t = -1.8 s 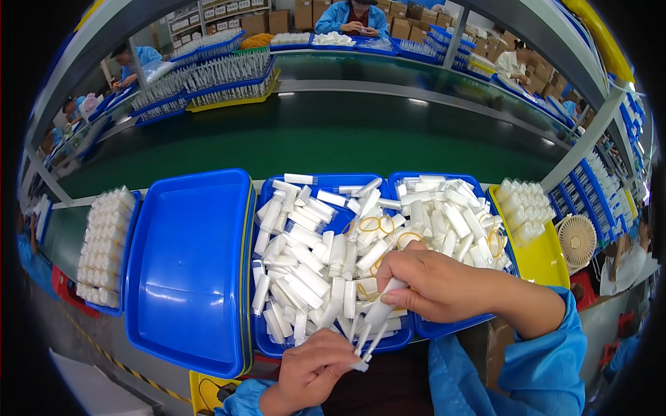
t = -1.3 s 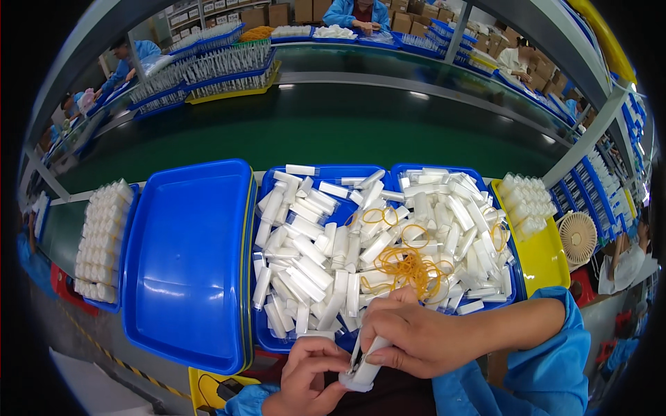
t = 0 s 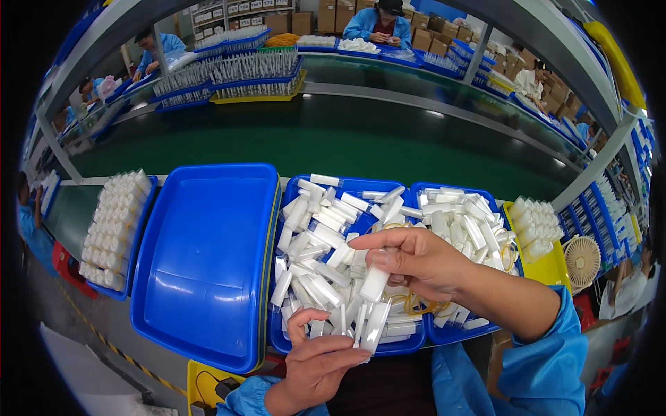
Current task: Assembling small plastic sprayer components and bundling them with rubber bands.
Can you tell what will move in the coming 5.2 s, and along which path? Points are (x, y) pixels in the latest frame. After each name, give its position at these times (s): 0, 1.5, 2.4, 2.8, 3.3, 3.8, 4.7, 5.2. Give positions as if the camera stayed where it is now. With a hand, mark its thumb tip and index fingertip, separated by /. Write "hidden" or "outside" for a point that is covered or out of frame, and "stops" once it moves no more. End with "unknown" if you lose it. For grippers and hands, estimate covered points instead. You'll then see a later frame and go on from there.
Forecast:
clear pronged plastic base: (357, 350) (317, 356) (350, 354) (353, 356) (354, 362) (334, 370) (348, 358) (360, 365)
white plastic tube: (376, 327) (322, 322) (368, 326) (374, 333) (375, 343) (340, 350) (368, 333) (384, 339)
white plastic tube: (377, 277) (333, 319) hidden hidden hidden hidden hidden hidden
white plastic tube: hidden hidden (356, 277) (371, 291) (370, 317) (346, 330) hidden hidden
white plastic tube: hidden hidden hidden hidden hidden hidden (354, 283) (380, 294)
left hand: (364, 361)/(368, 355) (328, 358)/(313, 351) (356, 360)/(353, 358) (351, 363)/(361, 365) (352, 370)/(362, 374) (337, 363)/(315, 360) (360, 366)/(355, 358) (370, 374)/(368, 366)
right hand: (373, 259)/(354, 247) (310, 259)/(292, 248) (357, 256)/(335, 234) (374, 281)/(348, 250) (377, 312)/(349, 278) (340, 323)/(309, 299) (368, 273)/(354, 269) (395, 293)/(376, 287)

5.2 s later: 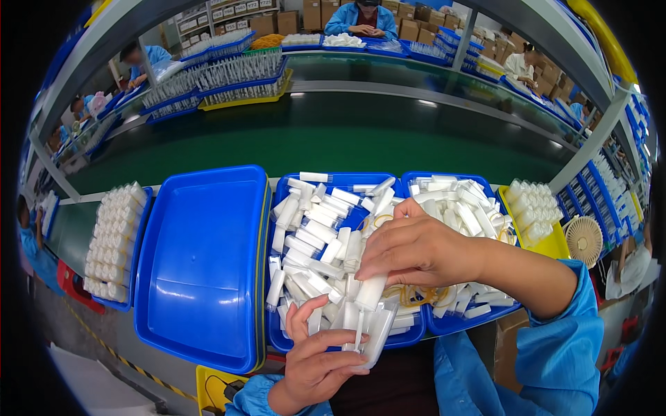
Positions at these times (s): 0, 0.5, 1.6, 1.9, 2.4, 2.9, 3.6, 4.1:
clear pronged plastic base: (357, 360) (365, 368) (400, 399) (393, 396) (380, 352) (375, 358) (372, 404) (383, 352)
white plastic tube: (371, 287) (386, 300) (416, 374) hidden hidden hidden hidden hidden
yellow rubber band: hidden hidden hidden hidden hidden (430, 333) (437, 379) (397, 391)
left hand: (367, 369)/(365, 360) (373, 376)/(374, 366) outside/(377, 325) outside/(425, 381) (410, 374)/(404, 345) (408, 380)/(403, 362) outside (411, 366)/(363, 278)
right hand: (387, 286)/(367, 280) (404, 299)/(374, 292) (441, 394)/(420, 394) (432, 378)/(414, 367) (434, 241)/(438, 237) (442, 344)/(443, 340) (452, 362)/(446, 368) outside

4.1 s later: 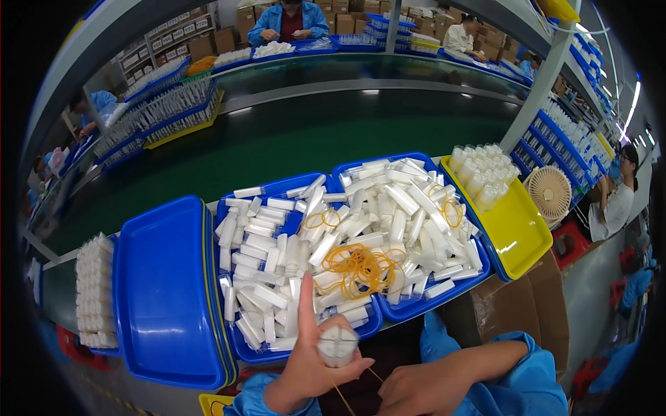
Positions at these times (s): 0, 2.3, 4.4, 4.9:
blue tray of clear pronged bases: (567, 133) hidden (571, 142) (594, 146)
left hand: (371, 359)/(304, 279) (102, 359)/(101, 352) unknown
right hand: outside (552, 208)/(551, 197) (588, 167)/(584, 167) (619, 190)/(618, 187)

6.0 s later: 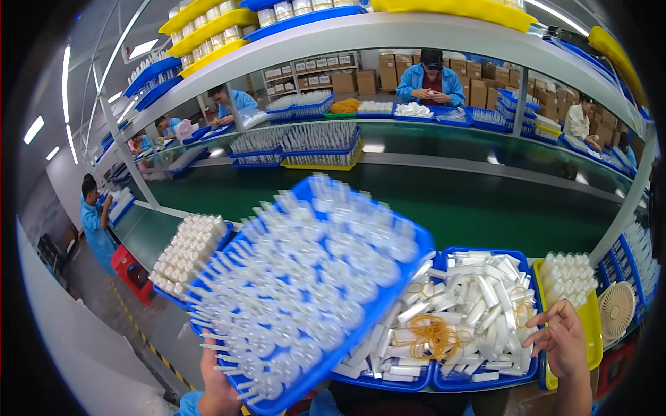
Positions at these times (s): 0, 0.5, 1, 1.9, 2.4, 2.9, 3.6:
blue tray of clear pronged bases: (304, 289) (253, 291) (256, 293) (261, 287) stops
clear pronged plastic base: hidden hidden hidden (257, 336) (246, 359) (370, 381) (408, 397)
white plastic tube: hidden hidden hidden hidden (457, 269) (468, 299) (461, 362)
left hand: (208, 328)/(239, 315) (196, 324)/(214, 308) (207, 334)/(228, 356) (261, 355)/(257, 340) (249, 364)/(234, 357) (368, 388)/(364, 381) (405, 401)/(407, 395)
right hand: (552, 319)/(551, 315) (562, 353)/(562, 350) (562, 357)/(561, 354) (521, 308)/(522, 302) (470, 273)/(458, 268) (472, 313)/(466, 307) (462, 358)/(461, 342)

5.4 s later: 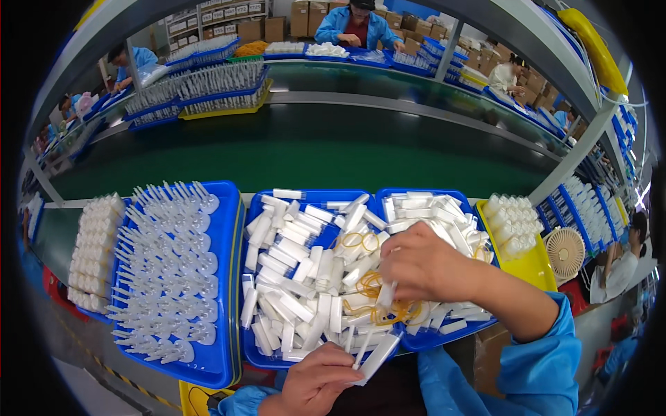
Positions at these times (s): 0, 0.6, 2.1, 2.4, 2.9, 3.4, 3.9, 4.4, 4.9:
clear pronged plastic base: (355, 373) (366, 371) (300, 373) (315, 360) (332, 363) (338, 377) (311, 367) (311, 373) (351, 376)
white plastic tube: (379, 356) (386, 352) (312, 346) (331, 334) (353, 342) (355, 357) (317, 338) (322, 344) (370, 352)
white plastic tube: (388, 290) (406, 290) (319, 323) hidden hidden hidden hidden hidden hidden
white plastic tube: hidden hidden hidden (318, 264) (356, 294) (354, 339) hidden hidden hidden
white plastic tube: hidden hidden hidden hidden hidden hidden hidden (307, 232) (364, 297)
left hand: (356, 379)/(355, 372) (366, 378)/(364, 377) (312, 381)/(300, 367) (324, 369)/(315, 359) (342, 371)/(343, 363) (342, 376)/(340, 373) (316, 370)/(300, 360) (319, 376)/(310, 370) (355, 379)/(358, 377)
right hand: (398, 292)/(396, 275) (394, 294)/(385, 248) (309, 216)/(300, 213) (326, 263)/(309, 246) (349, 290)/(342, 280) (354, 350)/(353, 334) (306, 204)/(301, 181) (301, 234)/(291, 225) (359, 275)/(338, 263)

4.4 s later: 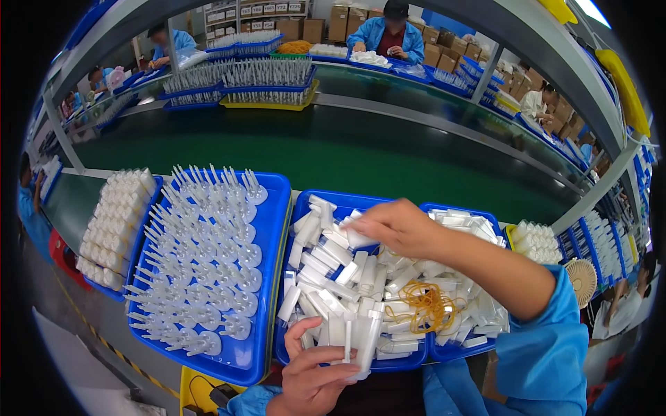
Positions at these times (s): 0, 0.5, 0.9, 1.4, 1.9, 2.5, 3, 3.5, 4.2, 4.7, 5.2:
clear pronged plastic base: (354, 372) (388, 378) (390, 379) (401, 389) (415, 395) (388, 391) (362, 365) hidden hidden (449, 388) (561, 272)
white plastic tube: (368, 344) (409, 355) (412, 358) (423, 373) hidden hidden hidden hidden hidden hidden hidden
white plastic tube: (361, 235) (413, 302) (431, 309) (451, 330) (434, 377) hidden hidden hidden hidden hidden hidden
yellow rubber band: hidden hidden hidden hidden hidden hidden (416, 277) (428, 370) (449, 383) hidden hidden
left hand: (361, 376)/(353, 370) (390, 381)/(397, 379) (394, 377)/(395, 375) (401, 388)/(407, 392) (403, 399)/(411, 387) outside/(416, 387) (394, 381)/(384, 366) outside (417, 383)/(364, 316) (424, 407)/(454, 367) (236, 393)/(244, 388)
right hand: (356, 237)/(346, 227) (413, 281)/(391, 268) (433, 287)/(408, 274) (452, 318)/(436, 297) (433, 373)/(420, 354) (417, 326)/(426, 303) (427, 273)/(432, 268) (428, 363)/(421, 359) (471, 382)/(442, 378) (441, 400)/(454, 366) (560, 270)/(569, 267)

